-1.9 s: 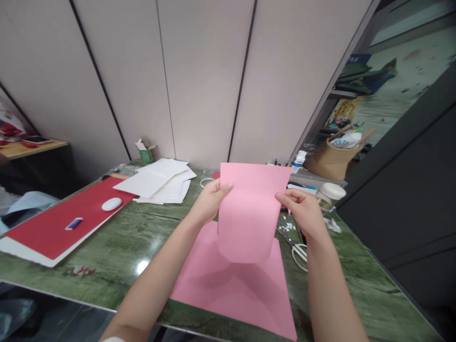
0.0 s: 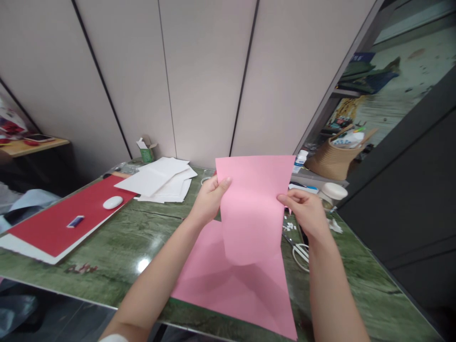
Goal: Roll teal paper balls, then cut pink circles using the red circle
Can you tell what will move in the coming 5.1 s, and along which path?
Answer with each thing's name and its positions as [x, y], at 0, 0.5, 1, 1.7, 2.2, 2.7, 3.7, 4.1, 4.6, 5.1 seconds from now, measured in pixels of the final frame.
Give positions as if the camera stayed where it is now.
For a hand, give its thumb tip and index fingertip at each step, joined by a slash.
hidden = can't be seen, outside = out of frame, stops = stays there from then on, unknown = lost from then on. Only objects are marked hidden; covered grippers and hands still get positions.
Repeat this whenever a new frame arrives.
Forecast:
pink paper sheet: [252, 206] [252, 201] [265, 187] [266, 181] [263, 178] [259, 174] [254, 163] [258, 180] [278, 169] [274, 174]
left hand: [231, 178]/[238, 173] [230, 177]/[237, 172] [240, 189]/[246, 179] [240, 188]/[246, 185] [237, 185]/[241, 187] [236, 184]/[241, 180] [232, 179]/[236, 173] [237, 185]/[243, 182] [247, 202]/[251, 192] [244, 198]/[250, 187]
right hand: [278, 198]/[281, 201] [279, 199]/[281, 201] [289, 192]/[292, 194] [288, 192]/[290, 196] [285, 193]/[286, 199] [282, 194]/[282, 200] [282, 193]/[281, 199] [284, 197]/[287, 208] [297, 188]/[296, 197] [294, 190]/[297, 202]

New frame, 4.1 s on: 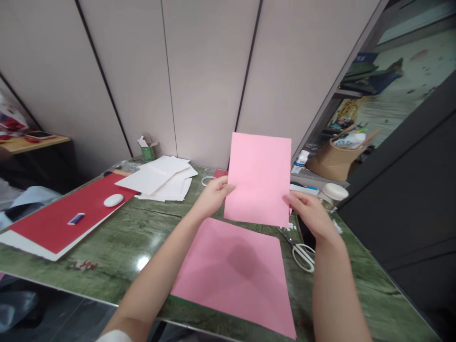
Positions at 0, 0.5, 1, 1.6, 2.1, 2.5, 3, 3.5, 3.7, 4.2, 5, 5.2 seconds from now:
pink paper sheet: [259, 180] [279, 168] [275, 174] [266, 186] [267, 205] [263, 215] [247, 241] [257, 223] [257, 221] [249, 238] [249, 224] [252, 241]
left hand: [238, 184]/[244, 181] [248, 202]/[252, 192] [244, 197]/[251, 186] [241, 191]/[246, 182] [238, 192]/[244, 188] [231, 192]/[238, 190] [255, 217]/[259, 204] [263, 234]/[269, 199] [246, 196]/[252, 196] [245, 200]/[243, 207] [254, 200]/[253, 199] [255, 205]/[254, 206]
right hand: [285, 197]/[288, 208] [298, 188]/[297, 196] [295, 190]/[298, 202] [292, 191]/[285, 185] [292, 201]/[287, 197] [292, 202]/[290, 205] [272, 215]/[265, 224] [276, 201]/[266, 189] [270, 205]/[261, 199] [274, 230]/[272, 233] [280, 214]/[281, 217] [284, 230]/[290, 234]

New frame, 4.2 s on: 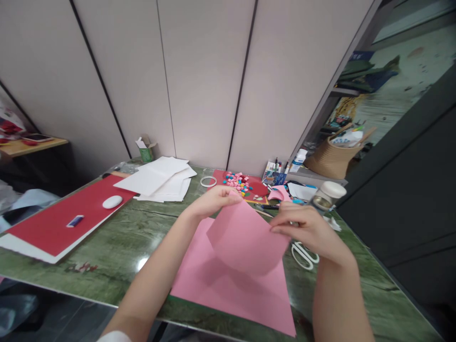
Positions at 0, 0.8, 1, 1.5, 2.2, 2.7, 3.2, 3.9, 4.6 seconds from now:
pink paper sheet: [247, 237] [247, 223] [250, 240] [245, 223] [251, 221] [254, 218] [256, 218] [262, 219] [251, 225]
left hand: [243, 200]/[241, 206] [252, 199]/[251, 198] [253, 204]/[253, 206] [244, 191]/[245, 194] [252, 196]/[247, 188] [249, 193]/[248, 191] [246, 192]/[247, 194] [250, 196]/[250, 195] [253, 206]/[256, 205]
right hand: [272, 229]/[270, 232] [278, 212]/[279, 216] [282, 228]/[288, 232] [273, 203]/[274, 205] [267, 199]/[266, 198] [272, 197]/[271, 195] [273, 196]/[272, 195] [277, 195]/[277, 194] [259, 206]/[256, 204]

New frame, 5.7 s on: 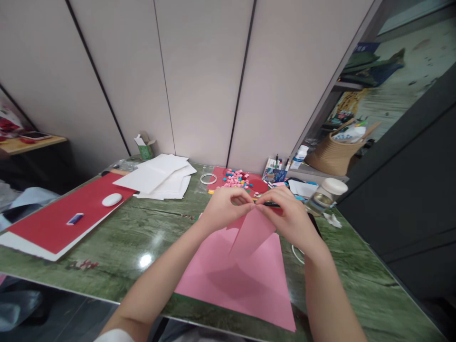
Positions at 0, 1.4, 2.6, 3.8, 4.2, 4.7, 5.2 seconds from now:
pink paper sheet: [253, 228] [252, 227] [250, 226] [249, 225] [250, 222] [245, 224] [245, 224]
right hand: [260, 206]/[258, 206] [259, 205]/[258, 208] [263, 207]/[265, 209] [264, 209]/[266, 210] [266, 207]/[267, 209] [259, 209]/[262, 211] [265, 205]/[268, 207]

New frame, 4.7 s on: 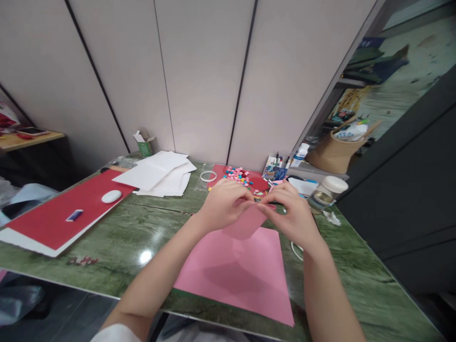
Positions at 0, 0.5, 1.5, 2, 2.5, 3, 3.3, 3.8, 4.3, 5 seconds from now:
pink paper sheet: [246, 221] [246, 221] [244, 236] [249, 237] [255, 230] [256, 233] [252, 232] [252, 225] stops
left hand: [255, 202]/[251, 206] [253, 197]/[249, 201] [251, 200]/[250, 204] [256, 200]/[255, 204] [255, 198]/[255, 201] [256, 201]/[256, 204] [256, 202]/[257, 205] [254, 196]/[254, 196] [252, 192]/[247, 192] [252, 193]/[249, 193]
right hand: [261, 206]/[263, 208] [267, 202]/[269, 204] [263, 202]/[261, 205] [263, 202]/[261, 203] [271, 200]/[268, 201] [269, 202]/[267, 204] [263, 203]/[262, 205] [270, 197]/[269, 200] [278, 196]/[277, 198] [282, 196]/[277, 197]

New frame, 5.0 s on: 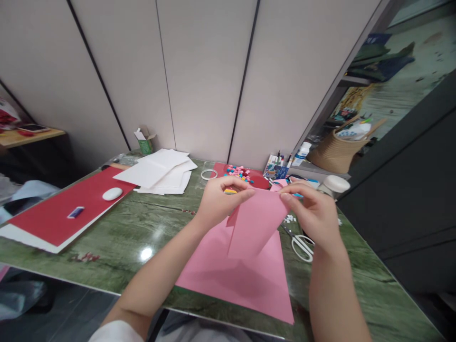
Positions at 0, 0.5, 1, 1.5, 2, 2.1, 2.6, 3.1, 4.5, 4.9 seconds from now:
pink paper sheet: [255, 221] [258, 216] [260, 217] [259, 212] [262, 214] [266, 217] [261, 211] [262, 210] [263, 199] [262, 194]
left hand: [253, 191]/[250, 191] [252, 188]/[248, 188] [249, 185]/[245, 185] [246, 182]/[242, 181] [244, 181]/[240, 181] [244, 180]/[240, 181] [242, 177]/[239, 178] [241, 177]/[238, 178] [246, 192]/[251, 178] [246, 197]/[252, 169]
right hand: [284, 195]/[279, 196] [286, 191]/[285, 187] [290, 190]/[292, 190] [280, 191]/[283, 197] [286, 189]/[284, 190] [286, 188]/[285, 191] [281, 192]/[281, 195] stops

